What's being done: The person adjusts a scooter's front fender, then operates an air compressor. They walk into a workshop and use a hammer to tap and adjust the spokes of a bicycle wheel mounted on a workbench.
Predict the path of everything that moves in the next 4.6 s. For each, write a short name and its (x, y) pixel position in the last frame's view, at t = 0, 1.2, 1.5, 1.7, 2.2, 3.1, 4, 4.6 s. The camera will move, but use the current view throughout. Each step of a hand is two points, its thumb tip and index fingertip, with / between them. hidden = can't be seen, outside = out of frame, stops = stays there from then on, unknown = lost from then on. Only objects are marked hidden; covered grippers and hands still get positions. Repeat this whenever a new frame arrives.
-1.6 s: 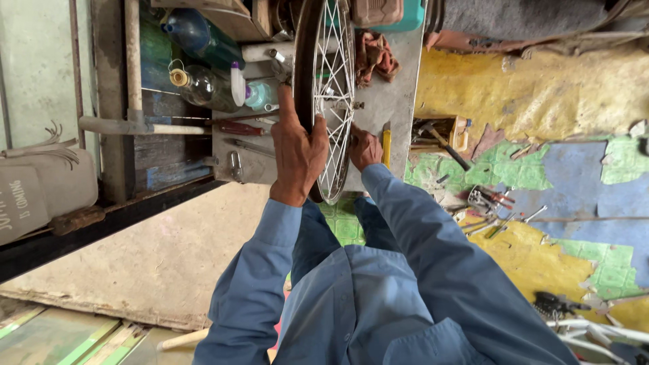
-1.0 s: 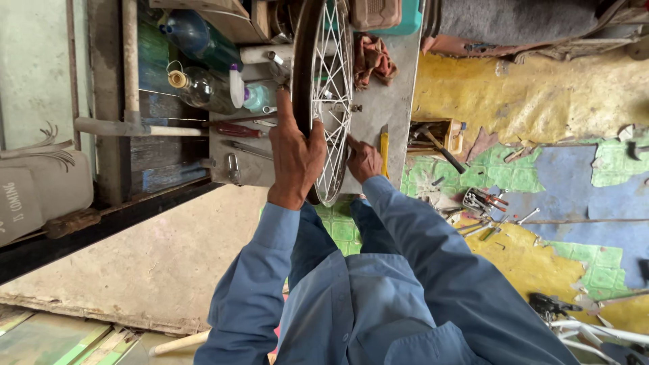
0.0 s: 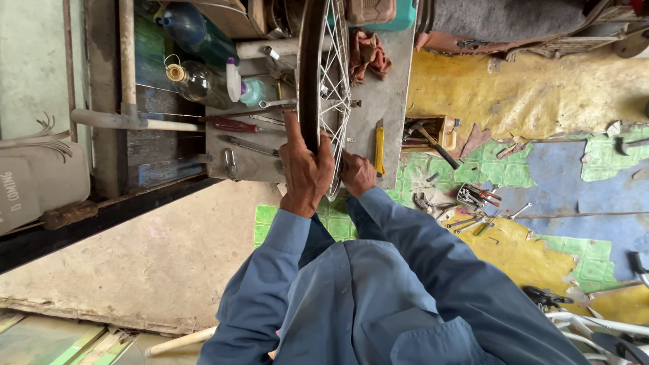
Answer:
spoked bicycle wheel: (324, 101) (334, 112) (336, 116) (336, 116) (334, 116) (330, 115) (348, 130) (348, 125)
left hand: (322, 132)/(297, 113) (342, 121)/(309, 88) (343, 147)/(319, 117) (344, 148)/(327, 119) (341, 151)/(316, 117) (341, 156)/(325, 132) (365, 133)/(346, 96) (359, 121)/(344, 86)
right hand: (347, 158)/(341, 149) (358, 168)/(350, 155) (350, 175)/(345, 169) (349, 175)/(345, 169) (351, 182)/(344, 169) (353, 175)/(346, 160) (359, 171)/(358, 167) (361, 165)/(362, 165)

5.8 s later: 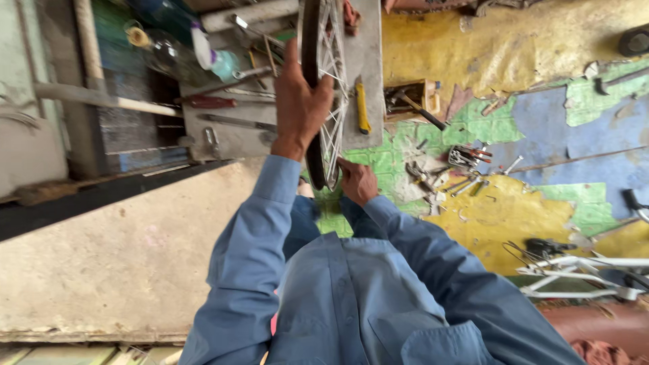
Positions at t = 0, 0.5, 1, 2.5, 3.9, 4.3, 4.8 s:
spoked bicycle wheel: (326, 91) (330, 88) (332, 93) (321, 105) (315, 99) stops
left hand: (324, 76)/(302, 38) (335, 81)/(304, 39) (338, 80)/(311, 39) (320, 90)/(304, 65) (309, 96)/(285, 57) (316, 95)/(290, 55) (315, 96)/(294, 55)

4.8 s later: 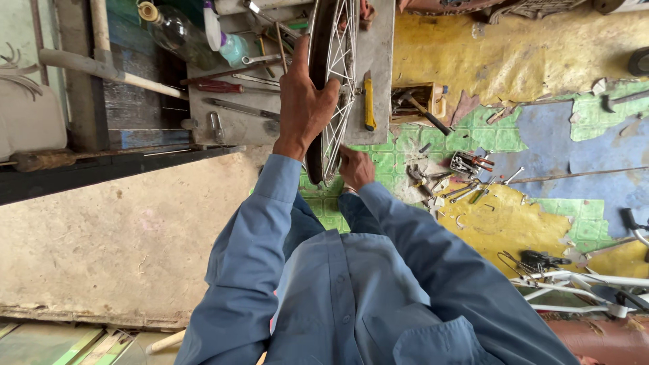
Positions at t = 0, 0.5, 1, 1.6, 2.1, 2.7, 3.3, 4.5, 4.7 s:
spoked bicycle wheel: (333, 85) (331, 86) (332, 84) (333, 89) (335, 91) (336, 111) (338, 96) (336, 94) (332, 93)
left hand: (331, 79)/(313, 35) (330, 82)/(308, 38) (331, 80)/(316, 37) (332, 84)/(307, 41) (335, 90)/(317, 47) (355, 119)/(326, 78) (349, 101)/(335, 67) (339, 90)/(328, 62) (332, 85)/(321, 55)
right hand: (346, 152)/(341, 150) (344, 150)/(338, 148) (344, 152)/(337, 146) (346, 160)/(340, 151) (344, 165)/(337, 155) (349, 162)/(343, 154) (352, 153)/(347, 142) (358, 163)/(359, 146) (354, 159)/(354, 143)

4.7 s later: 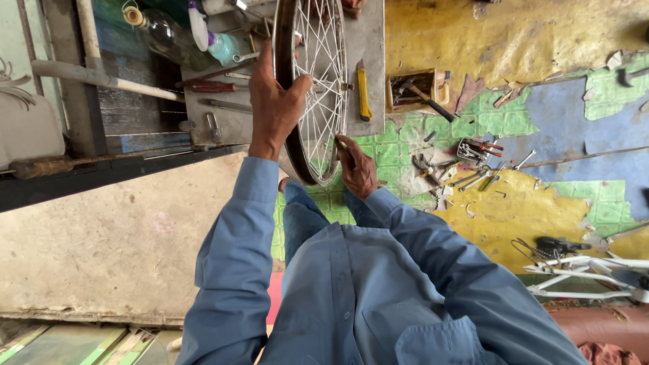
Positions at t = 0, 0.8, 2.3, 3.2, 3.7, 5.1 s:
spoked bicycle wheel: (312, 83) (317, 90) (323, 90) (320, 90) (326, 88) (324, 78)
left hand: (306, 75)/(293, 44) (309, 89)/(297, 59) (319, 92)/(303, 53) (311, 91)/(294, 57) (325, 99)/(306, 66) (321, 63)/(306, 46)
right hand: (344, 150)/(342, 134) (344, 154)/(338, 142) (349, 146)/(343, 131) (347, 143)/(340, 132) (347, 138)/(343, 132) (351, 128)/(344, 115)

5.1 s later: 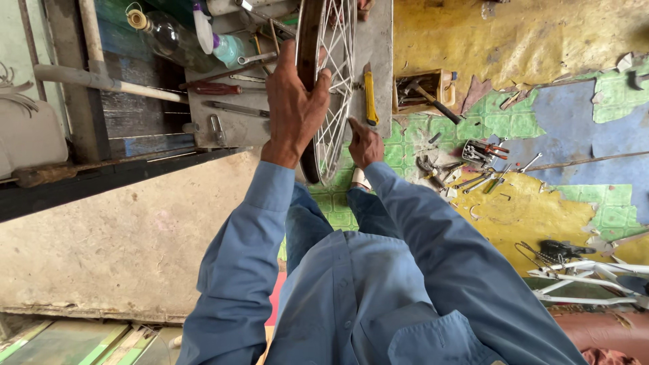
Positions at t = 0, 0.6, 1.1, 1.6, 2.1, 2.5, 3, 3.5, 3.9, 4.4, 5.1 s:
spoked bicycle wheel: (329, 81) (340, 80) (338, 85) (336, 81) (337, 85) (342, 85) (341, 90) (334, 86) (336, 87) (333, 85) (339, 75)
left hand: (327, 69)/(311, 51) (342, 72)/(314, 35) (339, 78)/(310, 48) (332, 79)/(316, 55) (335, 86)/(318, 61) (344, 90)/(322, 62) (344, 95)/(323, 70) (334, 86)/(319, 66) (334, 88)/(322, 70) (332, 83)/(319, 63) (346, 110)/(328, 91)
right hand: (355, 131)/(348, 117) (351, 133)/(346, 128) (351, 124)/(350, 125) (350, 136)/(347, 130) (352, 132)/(349, 128) (360, 139)/(351, 131) (360, 136)/(352, 125) (358, 139)/(352, 130) (353, 155)/(344, 145) (357, 146)/(351, 133) (359, 132)/(353, 125)

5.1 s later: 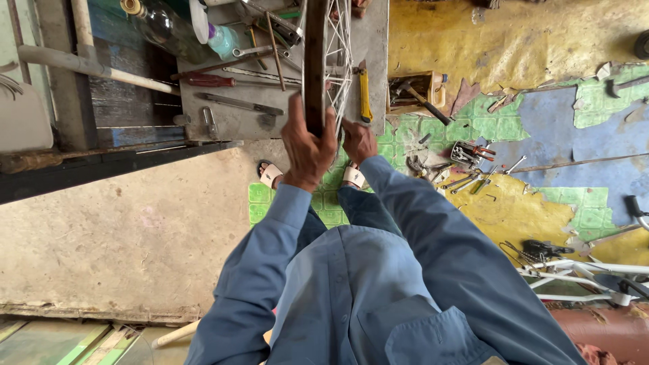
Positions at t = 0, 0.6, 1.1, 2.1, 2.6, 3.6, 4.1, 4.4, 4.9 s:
spoked bicycle wheel: (327, 71) (330, 90) (328, 89) (327, 71) (321, 74) (318, 77) (319, 76) (321, 78) (325, 84)
yellow utility knife: (365, 92) (365, 92) (365, 92) (364, 77) (345, 131) (342, 130) (347, 126) hidden hidden
left hand: (331, 104)/(315, 85) (336, 80)/(312, 51) (335, 79)/(303, 41) (327, 81)/(308, 52) (314, 69)/(286, 26) (305, 68)/(276, 23) (307, 67)/(280, 23) (311, 69)/(283, 20) (325, 77)/(304, 23)
right hand: (346, 129)/(340, 122) (343, 147)/(336, 134) (342, 142)/(336, 134) (363, 93)/(372, 81) (352, 140)/(353, 136) (349, 136)/(349, 136) (344, 128)/(345, 126) (341, 125)/(341, 125) (336, 127)/(339, 131)

